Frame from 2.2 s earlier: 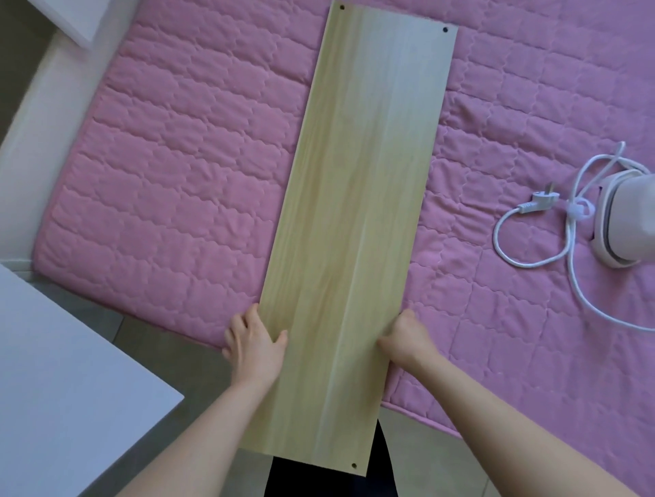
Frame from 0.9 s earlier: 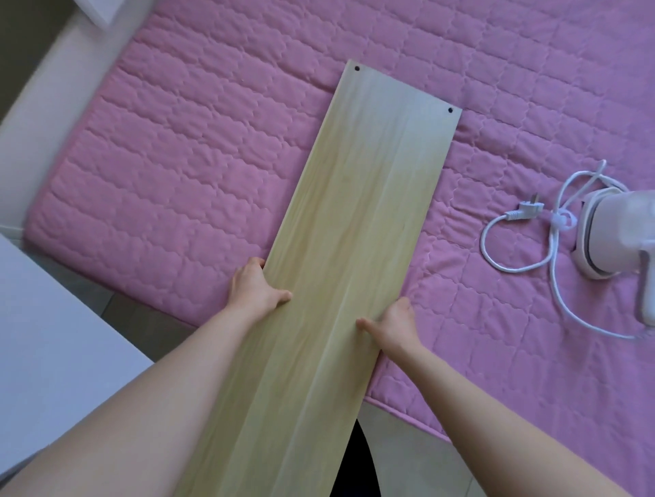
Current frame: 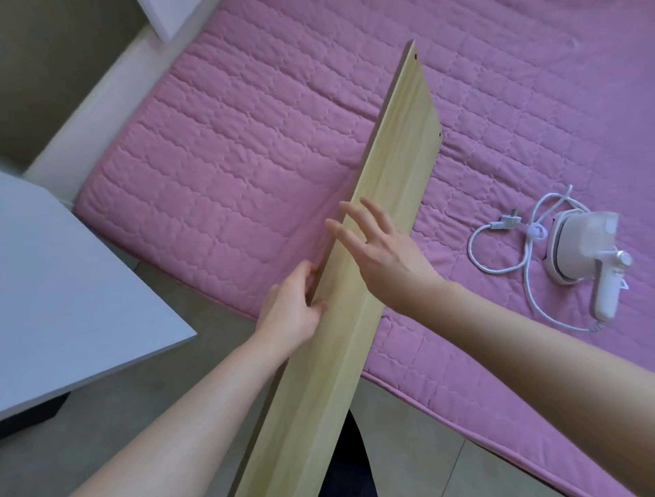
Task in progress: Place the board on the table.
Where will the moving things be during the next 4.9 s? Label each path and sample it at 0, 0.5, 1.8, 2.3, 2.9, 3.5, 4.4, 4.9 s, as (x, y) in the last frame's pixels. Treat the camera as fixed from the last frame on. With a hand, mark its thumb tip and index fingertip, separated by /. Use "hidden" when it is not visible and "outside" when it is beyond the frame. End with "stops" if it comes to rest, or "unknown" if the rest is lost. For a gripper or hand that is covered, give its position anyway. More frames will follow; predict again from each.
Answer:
light wooden board: (345, 302) (351, 312) outside hidden hidden hidden hidden hidden
left hand: (324, 300)/(319, 269) (323, 339)/(327, 315) outside unknown
right hand: (376, 249)/(335, 218) (388, 284)/(363, 274) outside unknown

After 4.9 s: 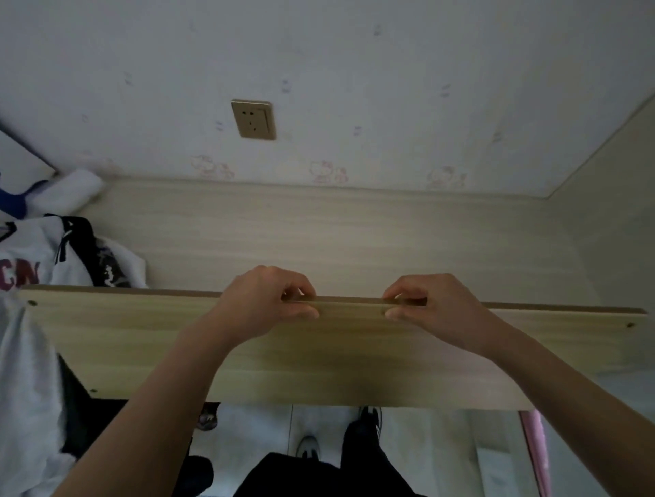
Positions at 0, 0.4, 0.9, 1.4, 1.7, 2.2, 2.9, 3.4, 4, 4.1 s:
light wooden board: (338, 350) (403, 287) (420, 261) (398, 243) (393, 242) (369, 260) (359, 268) stops
left hand: (320, 312)/(313, 297) (375, 258)/(368, 250) (388, 237)/(383, 230) (378, 216)/(371, 212) (369, 234)/(367, 208) (371, 275)/(356, 249) (364, 279)/(349, 260) (359, 284)/(348, 254) (323, 299)/(310, 268) (319, 298)/(308, 268)
right hand: (383, 312)/(382, 302) (433, 255)/(435, 246) (441, 236)/(440, 227) (425, 221)/(423, 212) (417, 212)/(415, 209) (388, 238)/(392, 219) (386, 243)/(386, 234) (402, 259)/(398, 246) (398, 296)/(401, 268) (393, 298)/(399, 268)

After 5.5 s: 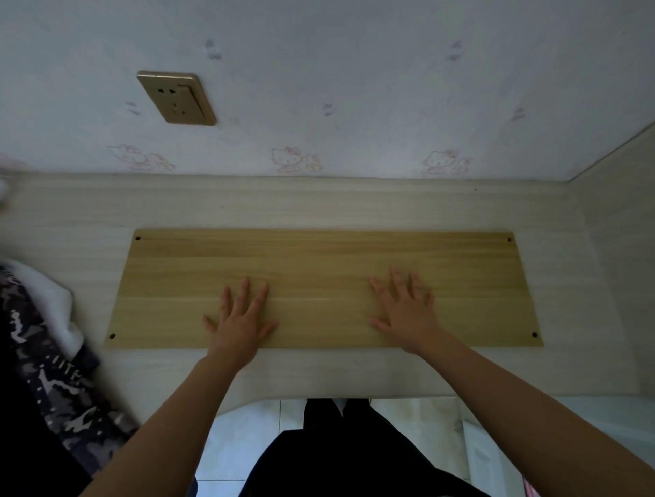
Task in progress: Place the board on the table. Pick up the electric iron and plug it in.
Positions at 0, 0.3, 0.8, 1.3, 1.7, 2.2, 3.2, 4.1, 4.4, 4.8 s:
left hand: (276, 319)/(264, 282) (274, 320)/(263, 283) (328, 332)/(327, 312) (352, 377)/(357, 356) outside/(379, 483) outside outside outside outside outside
right hand: (368, 317)/(375, 276) (382, 311)/(381, 278) (399, 318)/(402, 303) (414, 387)/(418, 365) outside outside outside outside outside outside

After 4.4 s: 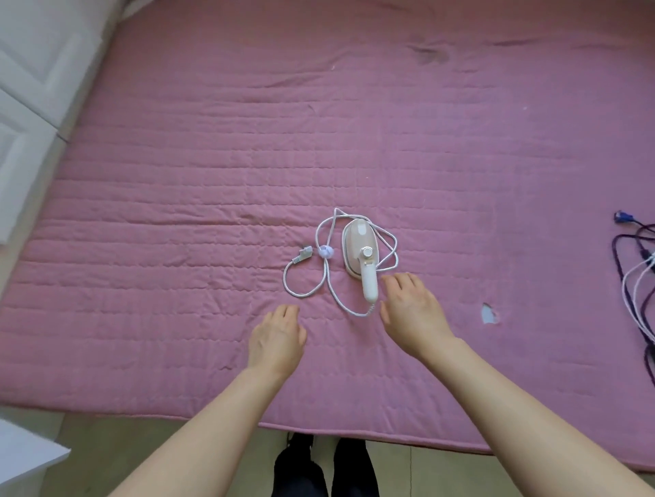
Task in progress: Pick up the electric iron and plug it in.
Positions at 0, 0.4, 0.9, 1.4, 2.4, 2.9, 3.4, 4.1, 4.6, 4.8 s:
small cream electric iron: (363, 251) (363, 251) (363, 251) (364, 250) (361, 253) (345, 242) (267, 260) (4, 481) outside outside
oval white iron rest base: (346, 249) (346, 249) (346, 249) (346, 249) (342, 254) (320, 243) (226, 270) outside outside hidden
white power cord with plug: (325, 253) (325, 253) (325, 253) (323, 247) (329, 251) (307, 243) (213, 276) outside outside outside
left hand: (297, 325)/(295, 314) (313, 285)/(301, 275) (337, 275)/(317, 268) (330, 254)/(332, 261) (339, 260)/(338, 266) (318, 252)/(318, 257) (236, 285)/(237, 288) outside outside outside
right hand: (389, 300)/(386, 286) (373, 271)/(383, 267) (354, 267)/(371, 260) (355, 267)/(369, 260) (354, 268)/(369, 253) (334, 267)/(345, 246) (251, 311)/(266, 268) outside outside unknown

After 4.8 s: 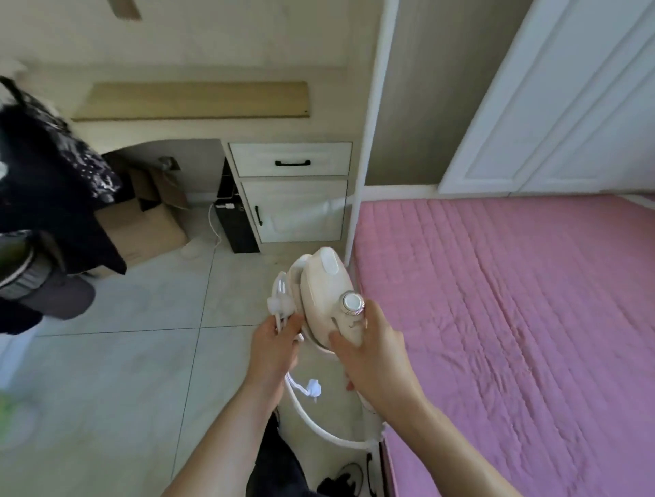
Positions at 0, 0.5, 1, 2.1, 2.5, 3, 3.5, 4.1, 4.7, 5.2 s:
small cream electric iron: (334, 297) (166, 216) (108, 146) outside outside outside (142, 4) (142, 16) (135, 18) (136, 22)
oval white iron rest base: (298, 297) (157, 260) (75, 201) (60, 17) (69, 30) (107, 47) (149, 67) (158, 72) (151, 66) (151, 68)
white power cord with plug: (280, 305) (140, 281) (66, 238) (61, 74) (64, 73) (98, 79) (135, 93) (150, 98) (154, 93) (157, 95)
left hand: (299, 317)/(290, 334) (172, 291)/(159, 297) (103, 235)/(98, 235) (84, 74)/(76, 75) (85, 75)/(79, 75) (116, 85)/(113, 83) (149, 96)/(150, 102) (163, 98)/(159, 107) (166, 100)/(154, 97) (167, 99)/(159, 102)
right hand: (336, 334)/(343, 306) (222, 264)/(233, 247) (176, 202)/(185, 191) (165, 68)/(172, 57) (142, 51)/(151, 43) (148, 55)/(156, 50) (165, 59)/(177, 56) (164, 69)/(177, 55) (157, 71)/(169, 56) (157, 74)/(169, 61)

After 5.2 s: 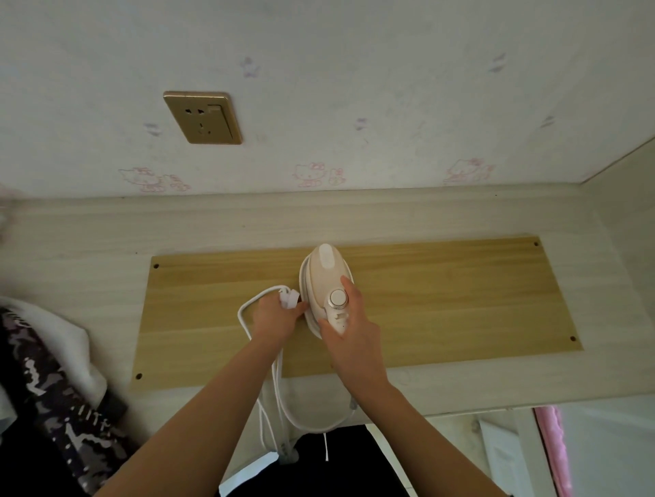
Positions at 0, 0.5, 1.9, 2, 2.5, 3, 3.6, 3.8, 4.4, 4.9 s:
small cream electric iron: (331, 290) (329, 293) (221, 496) stops
oval white iron rest base: (308, 299) (307, 300) (264, 368) stops
white power cord with plug: (289, 299) (286, 299) (140, 319) (137, 318) (141, 326) (144, 320) (153, 293) (161, 307) (235, 234) (222, 253)
left hand: (306, 302)/(292, 309) (306, 301)/(296, 306) (180, 301)/(178, 284) (181, 302)/(174, 283) (174, 329)/(178, 332) (20, 175)/(54, 177) (137, 293)/(150, 304) (147, 311)/(152, 326) (194, 197)/(231, 206) (205, 210)/(220, 208)
right hand: (323, 317)/(342, 275) (320, 316)/(343, 283) (208, 273)/(187, 285) (199, 249)/(171, 258) (164, 178)/(133, 177) (240, 136)/(220, 148) (306, 164)/(291, 142) (332, 171)/(327, 158) (226, 246)/(194, 249) (270, 242)/(245, 238)

